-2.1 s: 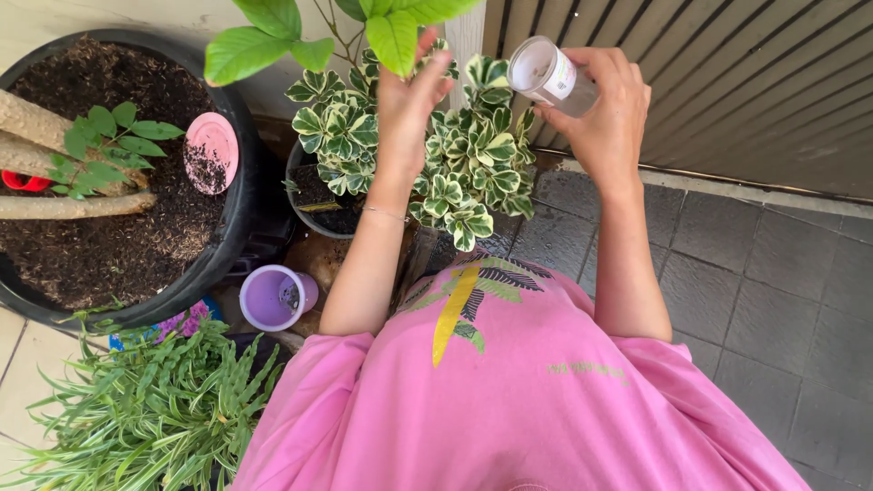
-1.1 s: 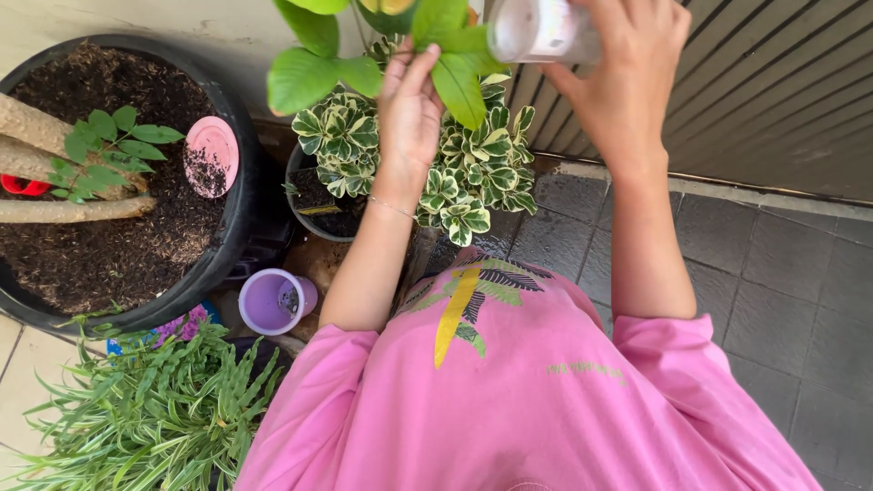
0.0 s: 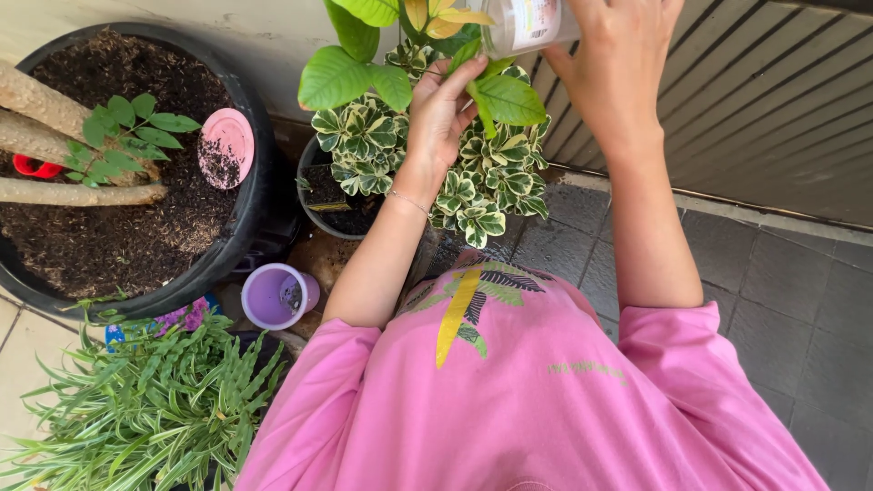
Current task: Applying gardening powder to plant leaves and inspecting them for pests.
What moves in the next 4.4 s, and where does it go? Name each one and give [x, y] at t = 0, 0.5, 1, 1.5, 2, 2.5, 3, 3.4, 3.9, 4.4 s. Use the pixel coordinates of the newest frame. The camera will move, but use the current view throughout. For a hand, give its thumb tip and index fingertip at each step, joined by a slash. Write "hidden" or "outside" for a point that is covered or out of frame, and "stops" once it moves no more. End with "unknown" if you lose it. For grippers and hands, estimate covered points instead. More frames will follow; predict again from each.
clear plastic jar with label: [532, 20] [564, 20] [571, 28] [579, 33] [577, 52] [576, 62] [595, 49] [526, 65] [522, 56] [522, 52]
left hand: [478, 62]/[468, 59] [478, 45]/[474, 42] [475, 41]/[474, 40] [461, 57]/[467, 18] [360, 57]/[427, 57] [342, 63]/[321, 39] [422, 102]/[429, 85] [441, 96]/[444, 99] [436, 88]/[441, 91] [438, 85]/[438, 91]
right hand: [555, 50]/outside [564, 57]/outside [570, 67]/[606, 4] [575, 75]/[607, 19] [569, 96]/[598, 37] [566, 105]/[592, 48] [581, 97]/[618, 36] [547, 94]/[549, 40] [557, 74]/[545, 27] [542, 77]/[548, 24]

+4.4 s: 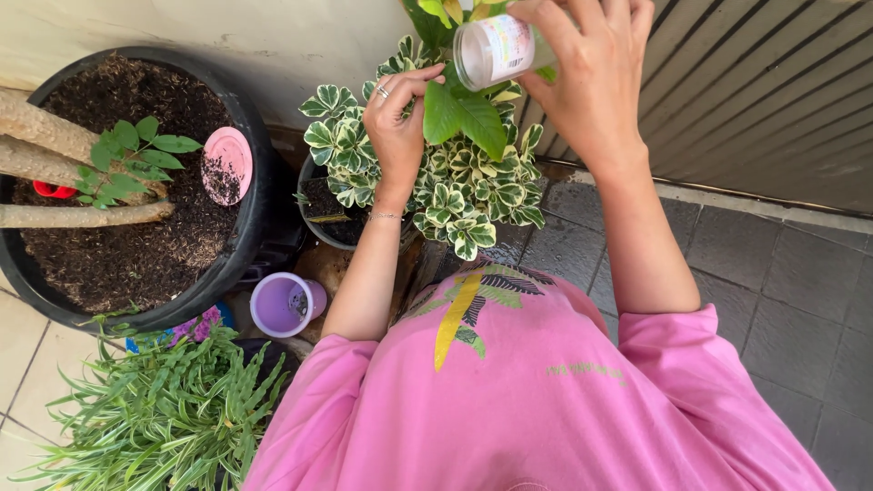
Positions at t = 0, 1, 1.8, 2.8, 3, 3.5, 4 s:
clear plastic jar with label: [503, 48] [487, 49] [478, 55] [548, 32] [517, 29] [472, 25] hidden
left hand: [428, 87]/[427, 93] [430, 87]/[429, 88] [429, 89]/[427, 87] [415, 82]/[419, 60] [412, 85]/[416, 65] [408, 82]/[411, 65] [405, 81]/[409, 64]
right hand: [525, 72]/[524, 19] [523, 63]/[502, 14] [522, 61]/[496, 22] [556, 75]/[581, 10] [543, 60]/[549, 7] [517, 44]/outside unknown

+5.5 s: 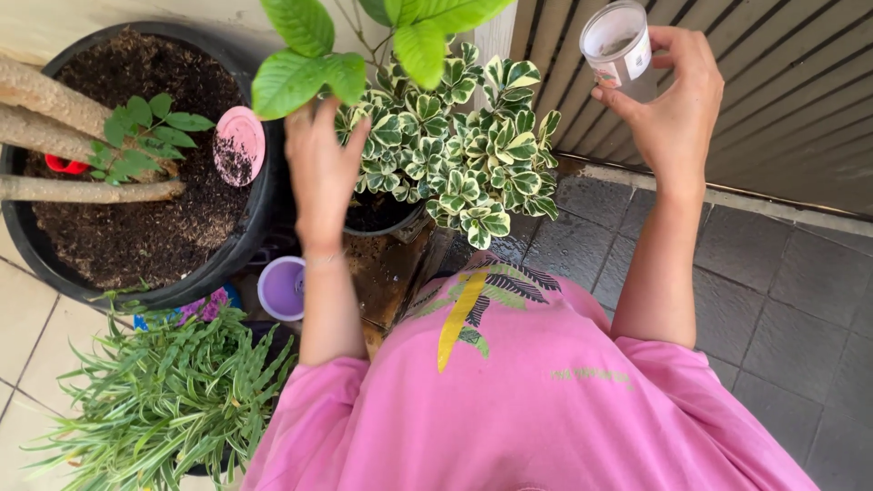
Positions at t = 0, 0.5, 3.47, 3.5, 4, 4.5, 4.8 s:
clear plastic jar with label: [622, 52] [625, 60] hidden hidden hidden hidden [642, 69]
left hand: [368, 124]/[339, 96] [400, 64]/[396, 60] [495, 44]/[502, 21] [495, 44]/[502, 21] [476, 3]/[460, 29] outside [273, 65]/[229, 36]

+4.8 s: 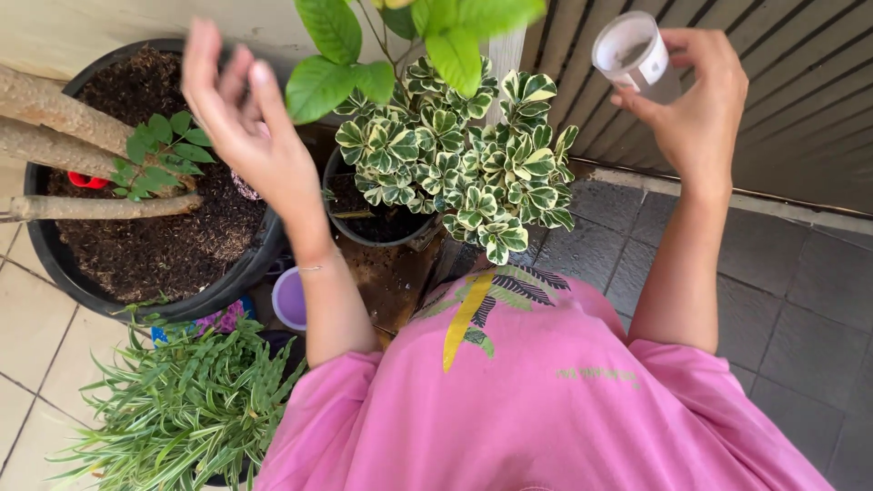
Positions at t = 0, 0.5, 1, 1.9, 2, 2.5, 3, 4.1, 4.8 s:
clear plastic jar with label: [638, 59] [639, 70] [624, 93] [541, 77] [540, 76] [539, 67] [536, 69] stops
left hand: [261, 70]/[216, 43] [469, 137]/[461, 128] [505, 109]/[499, 86] [489, 111]/[499, 106] [487, 113]/[501, 105] [492, 125]/[500, 94] [496, 125]/[501, 97] stops
right hand: [623, 97]/[661, 50] [623, 108]/[662, 64] [609, 131]/[641, 83] [563, 100]/[553, 52] [563, 97]/[552, 50] [565, 86]/[551, 43] [562, 81]/[548, 44] [560, 77]/[541, 42] [559, 82]/[541, 43]

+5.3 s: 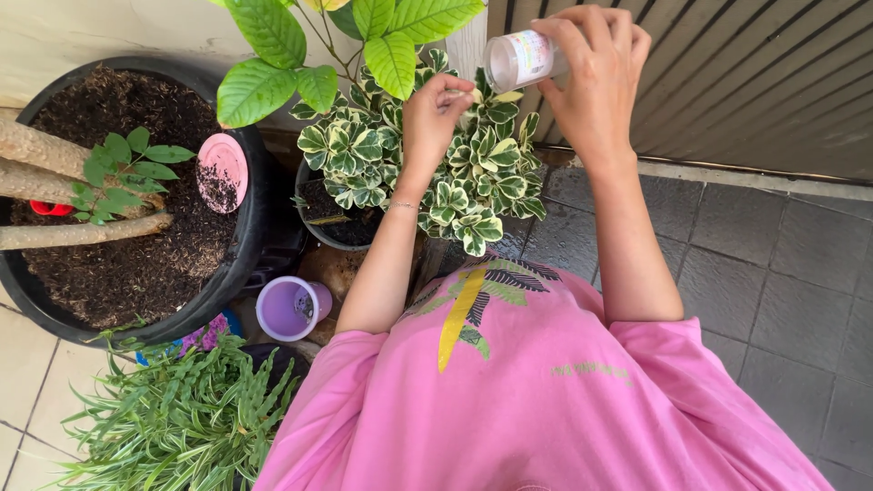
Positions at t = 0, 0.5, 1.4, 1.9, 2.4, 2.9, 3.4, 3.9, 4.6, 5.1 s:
clear plastic jar with label: [528, 59] [542, 68] [558, 70] [567, 86] [516, 88] [511, 86] [509, 84] [507, 84] [521, 77] [524, 79]
left hand: [471, 96]/[469, 87] [472, 101]/[453, 79] [495, 128]/[486, 113] [478, 130]/[478, 109] [478, 126]/[471, 114] [482, 138]/[477, 106] [486, 134]/[481, 112] [475, 114]/[478, 107] [476, 114]/[479, 102] [477, 117]/[469, 106]
right hand: [545, 83]/[544, 35] [551, 95]/[559, 45] [567, 98]/[579, 50] [575, 113]/[590, 66] [548, 91]/[530, 61] [549, 83]/[525, 59] [542, 92]/[519, 60] [542, 89]/[519, 61] [529, 106]/[536, 56] [531, 111]/[542, 60]

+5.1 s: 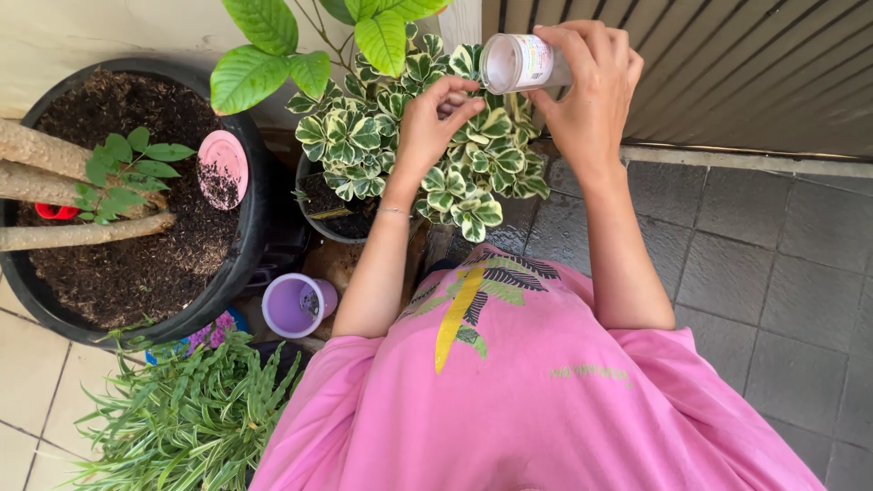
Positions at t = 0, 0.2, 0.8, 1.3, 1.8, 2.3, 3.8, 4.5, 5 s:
clear plastic jar with label: [527, 63] [537, 60] [537, 63] [529, 74] [526, 76] [534, 68] [517, 82] [506, 85] [517, 80]
left hand: [481, 104]/[472, 93] [493, 119]/[489, 86] [482, 127]/[489, 116] [481, 118]/[481, 114] [480, 119]/[481, 114] [482, 116]/[488, 105] [470, 127]/[470, 109] [472, 120]/[473, 110] [486, 123]/[478, 120]
right hand: [534, 95]/[544, 42] [540, 92]/[553, 39] [560, 86]/[555, 38] [561, 83]/[539, 48] [565, 81]/[538, 50] [542, 100]/[548, 44] [544, 97]/[529, 58] [538, 85]/[517, 62] [532, 104]/[530, 57]

